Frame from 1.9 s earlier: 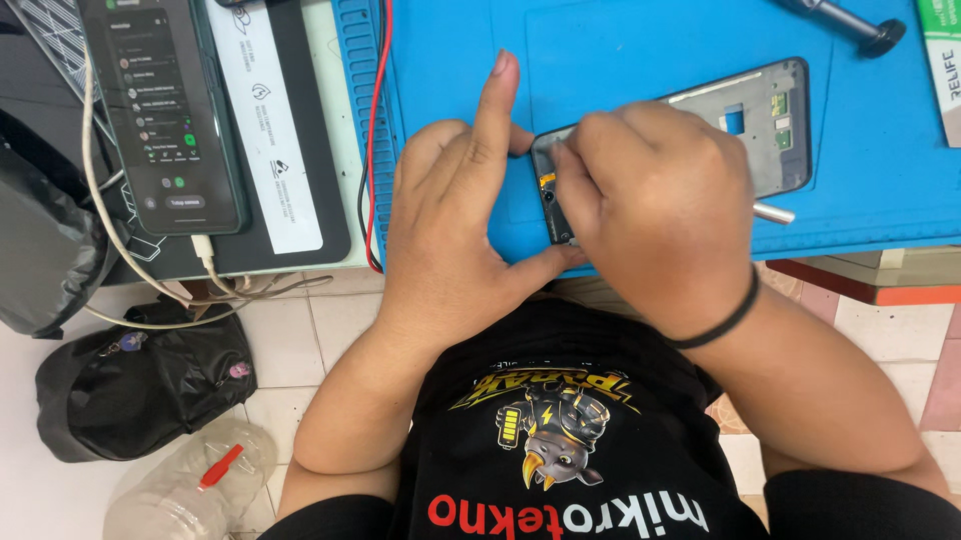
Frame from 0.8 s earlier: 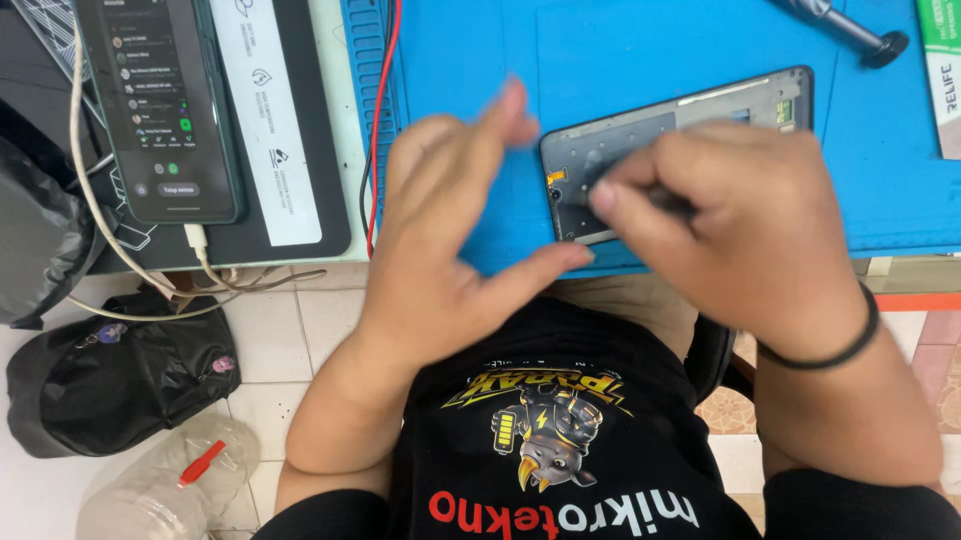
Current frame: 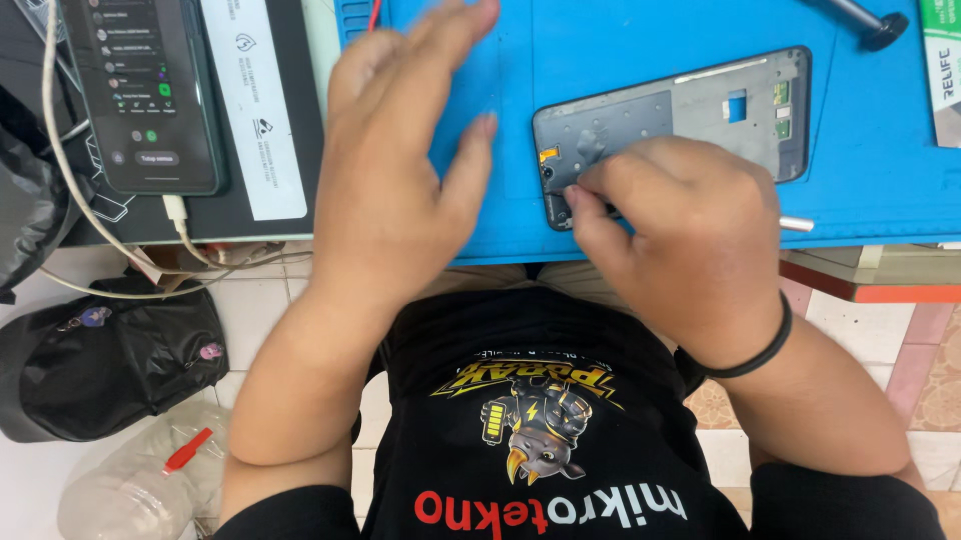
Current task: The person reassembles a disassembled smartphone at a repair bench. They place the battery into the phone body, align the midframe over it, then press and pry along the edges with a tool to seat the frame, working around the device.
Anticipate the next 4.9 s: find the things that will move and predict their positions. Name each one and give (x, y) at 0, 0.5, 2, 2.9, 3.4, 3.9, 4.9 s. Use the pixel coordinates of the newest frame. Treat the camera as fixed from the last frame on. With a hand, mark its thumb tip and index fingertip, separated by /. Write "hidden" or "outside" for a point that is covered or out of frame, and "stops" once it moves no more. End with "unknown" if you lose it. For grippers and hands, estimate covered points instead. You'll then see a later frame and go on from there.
silver-handled craft knife: (685, 208) (681, 210) (676, 214) (687, 218) (697, 203) (704, 238) (866, 125)
left hand: (485, 140)/(479, 21) (549, 236)/(494, 60) (552, 232)/(526, 37) (550, 237)/(534, 46) (553, 243)/(542, 55) (568, 261)/(568, 206) (463, 218)/(428, 214)
right hand: (581, 196)/(605, 198) (577, 190)/(601, 199) (577, 178)/(601, 191) (575, 208)/(607, 214) (581, 219)/(608, 217) (591, 231)/(617, 221) (839, 152)/(838, 142)

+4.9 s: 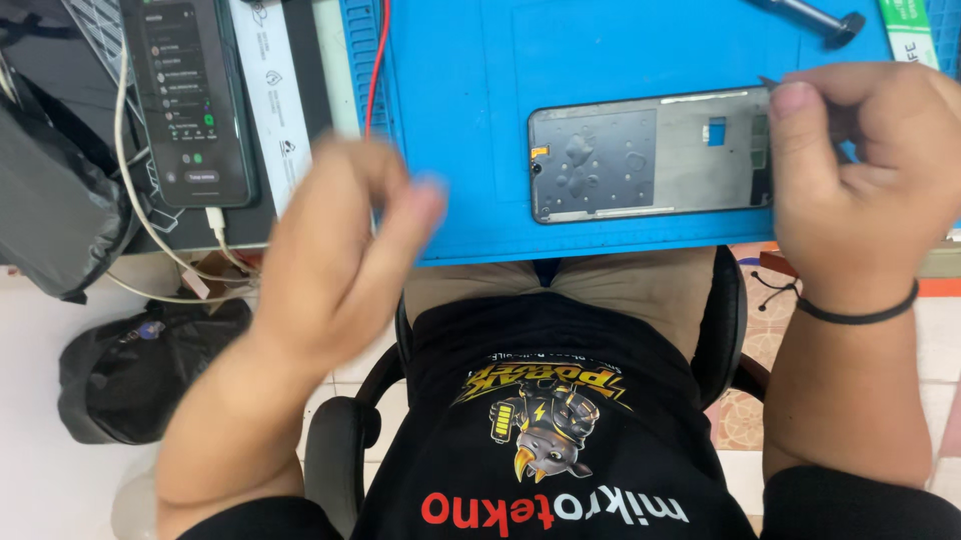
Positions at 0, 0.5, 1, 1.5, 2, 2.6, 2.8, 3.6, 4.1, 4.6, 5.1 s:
gray smartphone frame: (661, 154) (661, 154) (661, 154) (661, 154) (661, 154) (665, 150) (664, 143) (665, 132) (667, 129) (667, 132) (668, 142)
silver-handled craft knife: (848, 120) (788, 130) (721, 142) (645, 155) (642, 150) (645, 162) (649, 168) (640, 182) (658, 199) (661, 207) (681, 199)
left hand: (446, 215)/(416, 213) (352, 305)/(328, 307) (356, 227)/(326, 202) (511, 369)/(519, 306) (553, 230)/(441, 6) (558, 219)/outside (561, 217)/outside (555, 204)/(434, 11) (550, 210)/(453, 22) (547, 215)/(469, 50) (550, 224)/(487, 76)

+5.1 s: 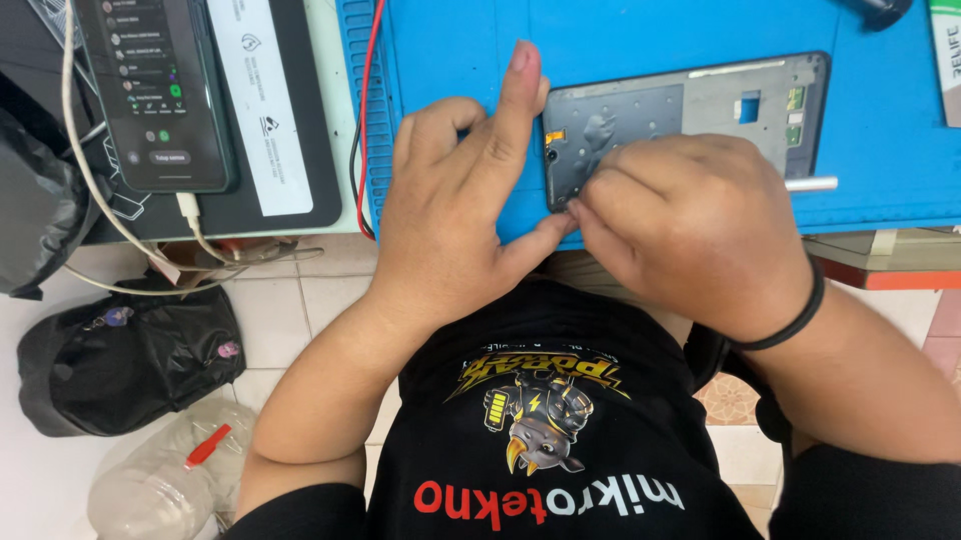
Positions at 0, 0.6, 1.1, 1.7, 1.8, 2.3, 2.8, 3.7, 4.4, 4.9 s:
gray smartphone frame: (686, 132) (696, 140) (679, 159) (674, 151) (672, 151) (670, 152) (674, 152) (672, 159) (668, 159) (663, 157)
silver-handled craft knife: (701, 195) hidden hidden (727, 102) (729, 102) (729, 100) (747, 90) (741, 143) (737, 147) (751, 179)
left hand: (560, 218)/(509, 58) (512, 158)/(492, 65) (579, 147)/(517, 35) (610, 142)/outside (609, 142)/outside (612, 142)/outside (612, 147)/outside (614, 177)/(560, 13) (623, 190)/(568, 39) (632, 249)/(600, 101)
right hand: (587, 211)/(620, 210) (676, 212)/(746, 77) (671, 186)/(758, 99) (625, 65)/(646, 67) (629, 65)/(650, 73) (623, 68)/(655, 82) (608, 78)/(644, 80) (622, 123)/(663, 135) (619, 123)/(657, 138) (634, 156)/(672, 167)

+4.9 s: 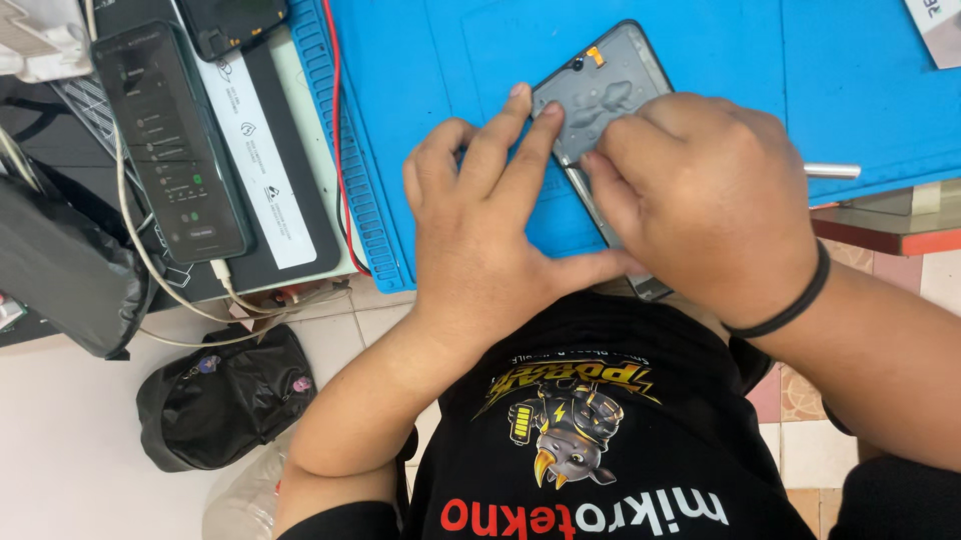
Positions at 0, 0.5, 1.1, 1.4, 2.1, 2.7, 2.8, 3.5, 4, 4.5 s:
gray smartphone frame: (634, 156) (636, 161) (639, 163) (640, 165) (642, 174) (642, 173) (641, 171) (587, 106) (589, 111) (592, 114)
silver-handled craft knife: (712, 166) (692, 169) (725, 217) (737, 229) (754, 268) hidden hidden hidden (715, 169) (723, 174)
left hand: (615, 251)/(547, 117) (624, 279)/(547, 120) (632, 299)/(548, 113) (628, 300)/(545, 115) (641, 294)/(543, 115) (637, 320)/(553, 116) (629, 322)/(553, 121) (599, 273)/(549, 132) (614, 261)/(559, 138) (612, 246)/(559, 138)
right hand: (592, 162)/(628, 168) (584, 158)/(618, 173) (605, 193)/(635, 204) (611, 203)/(646, 220) (630, 243)/(664, 250) (689, 290)/(700, 215) (711, 281)/(694, 211) (681, 235)/(661, 142) (602, 183)/(622, 181) (598, 185)/(619, 182)

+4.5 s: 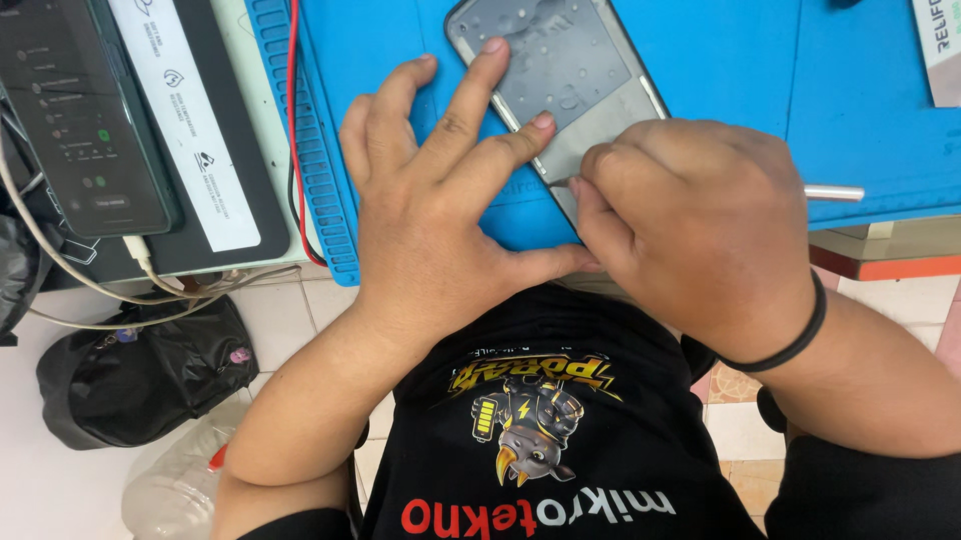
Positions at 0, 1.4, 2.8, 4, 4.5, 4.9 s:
silver-handled craft knife: (706, 189) (740, 228) (743, 196) (834, 195) (844, 184) (847, 191)
left hand: (585, 247)/(542, 131) (576, 247)/(534, 133) (581, 247)/(527, 127) (424, 272)/(402, 286) (465, 366)/(432, 364) (566, 234)/(511, 120)
right hand: (579, 186)/(602, 187) (588, 217)/(606, 210) (613, 247)/(633, 236) (767, 184)/(773, 179) (767, 174)/(776, 173) (768, 182)/(772, 179)

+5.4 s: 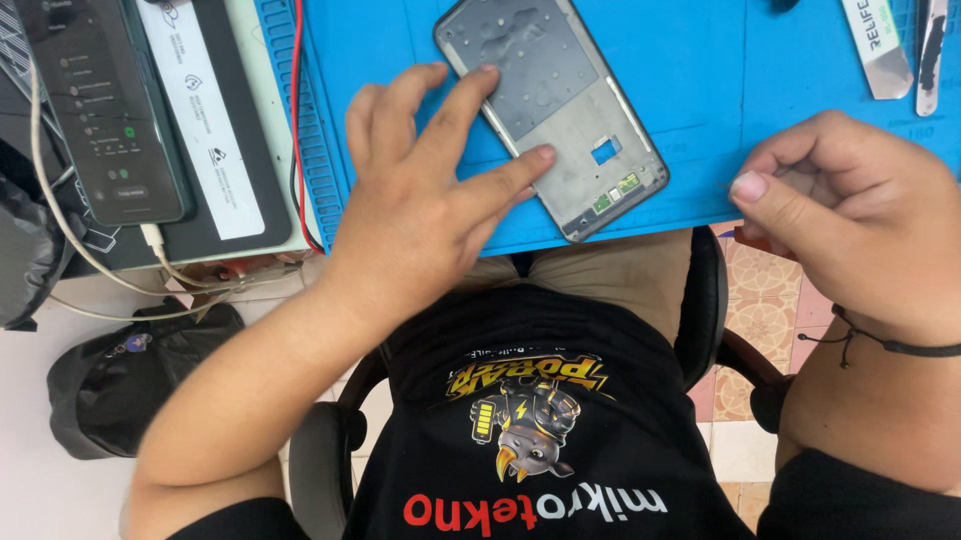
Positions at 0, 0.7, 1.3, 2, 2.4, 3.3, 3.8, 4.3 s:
gray smartphone frame: (554, 105) (554, 105) (554, 105) (554, 105) (554, 105) (556, 90) (564, 79) (655, 99)
silver-handled craft knife: (818, 189) (826, 186) (839, 181) (835, 184) (825, 184) outside outside hidden
left hand: (520, 196)/(540, 159) (469, 334)/(443, 349) (457, 332)/(441, 317) (578, 260)/(516, 206) (550, 302)/(535, 279) (525, 350)/(507, 324) (491, 286)/(462, 290) (516, 399)/(503, 340)
right hand: (745, 183)/(750, 180) (752, 183)/(755, 183) (759, 176)/(769, 173) (756, 170)/(761, 177) (727, 187)/(742, 176) (625, 85)/(536, 96) (628, 106)/(523, 118) (669, 164)/(615, 2)

